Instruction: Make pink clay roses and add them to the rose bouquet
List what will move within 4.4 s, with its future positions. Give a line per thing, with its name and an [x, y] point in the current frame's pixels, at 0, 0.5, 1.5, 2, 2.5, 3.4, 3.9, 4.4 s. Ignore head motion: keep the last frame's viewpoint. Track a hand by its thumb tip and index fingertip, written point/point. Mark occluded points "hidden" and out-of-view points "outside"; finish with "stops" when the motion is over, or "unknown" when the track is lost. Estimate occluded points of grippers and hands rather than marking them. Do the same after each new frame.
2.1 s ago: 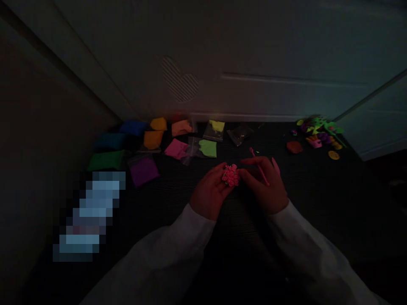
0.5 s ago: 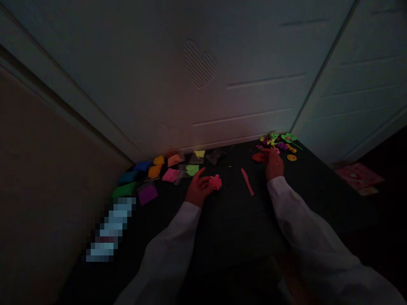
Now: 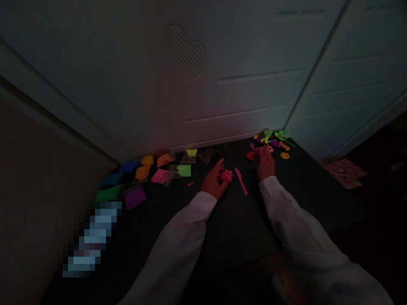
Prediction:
thin pink sculpting stick: hidden [245, 157] [230, 173] [232, 170] [241, 172] stops
small pink clay strip: [190, 184] [190, 184] [191, 184] [192, 187] [200, 197] [197, 195] [197, 202] hidden
left hand: [228, 180]/[222, 160] [207, 179]/[210, 169] [192, 185]/[196, 181] [192, 189]/[196, 188] [200, 197]/[202, 195] [202, 207]/[198, 189] [194, 201]/[197, 199] [179, 194]/[186, 191]
right hand: [261, 151]/[255, 151] [250, 156]/[252, 156] [234, 170]/[233, 165] [236, 168]/[238, 162] [244, 185]/[246, 185] [242, 185]/[246, 184] [244, 183]/[246, 183] [195, 222]/[194, 197]

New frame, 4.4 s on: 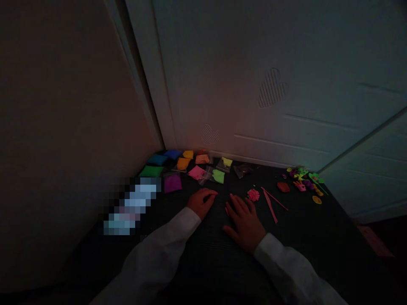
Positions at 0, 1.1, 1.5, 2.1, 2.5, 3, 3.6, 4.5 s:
pink plastic clay knife: [270, 206] [270, 206] [270, 206] [270, 206] [270, 206] [270, 205] [274, 216] [234, 211]
left hand: [215, 195]/[219, 194] [215, 195]/[219, 195] [215, 196]/[219, 195] [216, 196]/[219, 196] [221, 205]/[224, 200] [222, 208]/[223, 206] stops
right hand: [224, 227]/[226, 203] [223, 234]/[222, 209] [223, 234]/[223, 208] [224, 231]/[224, 207] [230, 219]/[232, 197] [278, 216]/[276, 216] [279, 232]/[280, 230] [241, 226]/[239, 221]

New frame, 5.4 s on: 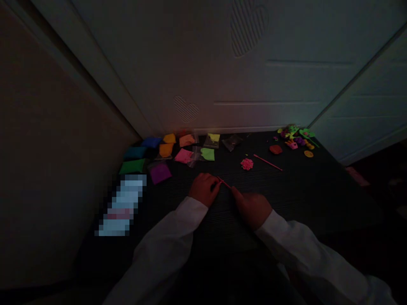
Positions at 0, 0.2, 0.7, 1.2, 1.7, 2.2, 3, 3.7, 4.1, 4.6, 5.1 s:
pink plastic clay knife: [228, 186] [228, 186] [235, 185] [234, 182] [235, 181] [237, 178] [238, 177] [240, 178] [230, 184] [228, 189] [227, 190]
tiny pink clay bit: hidden hidden [230, 173] [222, 168] [216, 163] [217, 164] [218, 168] [226, 171] [220, 173] stops
left hand: [220, 184]/[220, 183] [220, 184]/[219, 184] [219, 185]/[219, 184] [210, 181]/[210, 179] [216, 162]/[215, 162] [217, 165]/[217, 160] [219, 168]/[217, 164] [226, 174]/[227, 170] [215, 178]/[216, 176] [219, 185]/[218, 184] [219, 185]/[218, 184]
right hand: [238, 201]/[231, 188] [237, 201]/[230, 189] [240, 202]/[232, 189] [244, 194]/[238, 181] [243, 188]/[239, 182] [245, 186]/[241, 180] [247, 185]/[243, 179] [246, 186]/[242, 177] [238, 194]/[234, 185] [233, 200]/[226, 187] [231, 200]/[223, 186]

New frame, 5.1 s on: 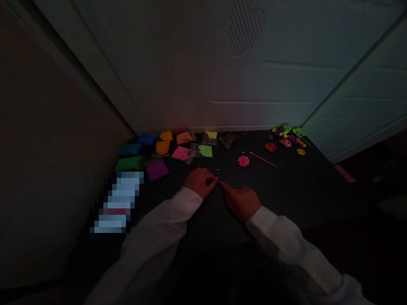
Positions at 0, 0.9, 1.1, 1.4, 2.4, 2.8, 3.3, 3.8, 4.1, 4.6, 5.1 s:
pink plastic clay knife: [225, 186] [225, 184] [226, 180] stops
small pink clay strip: [216, 180] [215, 179] [214, 181] [214, 182] [207, 173] [207, 172] [206, 169] [210, 173] [209, 173] hidden hidden
left hand: [217, 182]/[216, 181] [217, 183]/[215, 182] [215, 187]/[213, 181] [215, 186]/[214, 182] [209, 176]/[210, 171] [208, 173]/[209, 170] [206, 169]/[208, 169] [211, 172]/[209, 172] [209, 172]/[209, 171] [219, 178]/[216, 178] [217, 195]/[217, 184]
right hand: [228, 196]/[221, 183] [228, 193]/[222, 181] [231, 191]/[225, 179] stops

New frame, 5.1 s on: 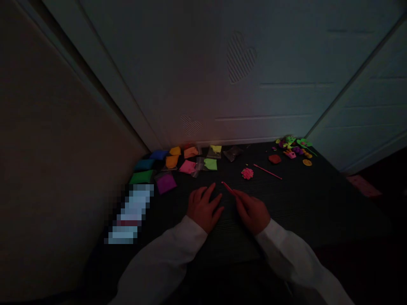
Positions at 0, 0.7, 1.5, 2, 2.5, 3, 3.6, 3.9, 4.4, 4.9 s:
pink plastic clay knife: [231, 191] [232, 192] [232, 192] [230, 197] [229, 198] [229, 197] [230, 200] [231, 196] [236, 190] [237, 191]
left hand: [221, 207]/[222, 196] [225, 209]/[224, 193] [221, 194]/[220, 192] [221, 194]/[221, 192] [221, 194]/[221, 191] [221, 193]/[220, 191] [221, 193]/[220, 192] [220, 194]/[219, 192] [222, 188]/[224, 184] [228, 187]/[228, 184]
right hand: [238, 202]/[233, 191] [239, 202]/[234, 191] [239, 202]/[234, 191] [235, 207]/[229, 196] [235, 208]/[229, 197] [235, 208]/[229, 197] [234, 209]/[230, 199] [237, 205]/[232, 195] [243, 198]/[238, 189] [243, 198]/[239, 191]

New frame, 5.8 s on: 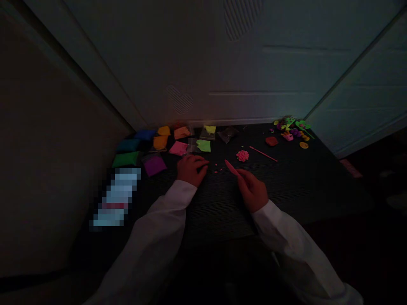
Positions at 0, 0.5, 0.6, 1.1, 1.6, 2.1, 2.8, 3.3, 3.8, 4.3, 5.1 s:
pink plastic clay knife: [233, 170] [232, 171] [232, 171] [229, 172] [229, 173] [229, 173] [229, 173] [220, 180] stops
small pink clay strip: hidden [205, 168] [206, 168] [205, 168] [206, 167] [206, 166] [206, 166] [210, 176] stops
left hand: [207, 167]/[209, 163] [204, 169]/[205, 167] [205, 169]/[205, 167] [205, 169]/[205, 168] [205, 169]/[205, 167] [206, 168]/[205, 166] [206, 167]/[205, 166] [210, 178]/[209, 176] stops
right hand: [240, 178]/[236, 171] [239, 179]/[235, 172] [239, 179]/[235, 172] [236, 180]/[231, 172] [236, 180]/[230, 173] [235, 180]/[230, 173] [235, 180]/[230, 173] [226, 189]/[221, 180] [225, 191]/[219, 181] [224, 191]/[218, 181] [222, 189]/[217, 180]

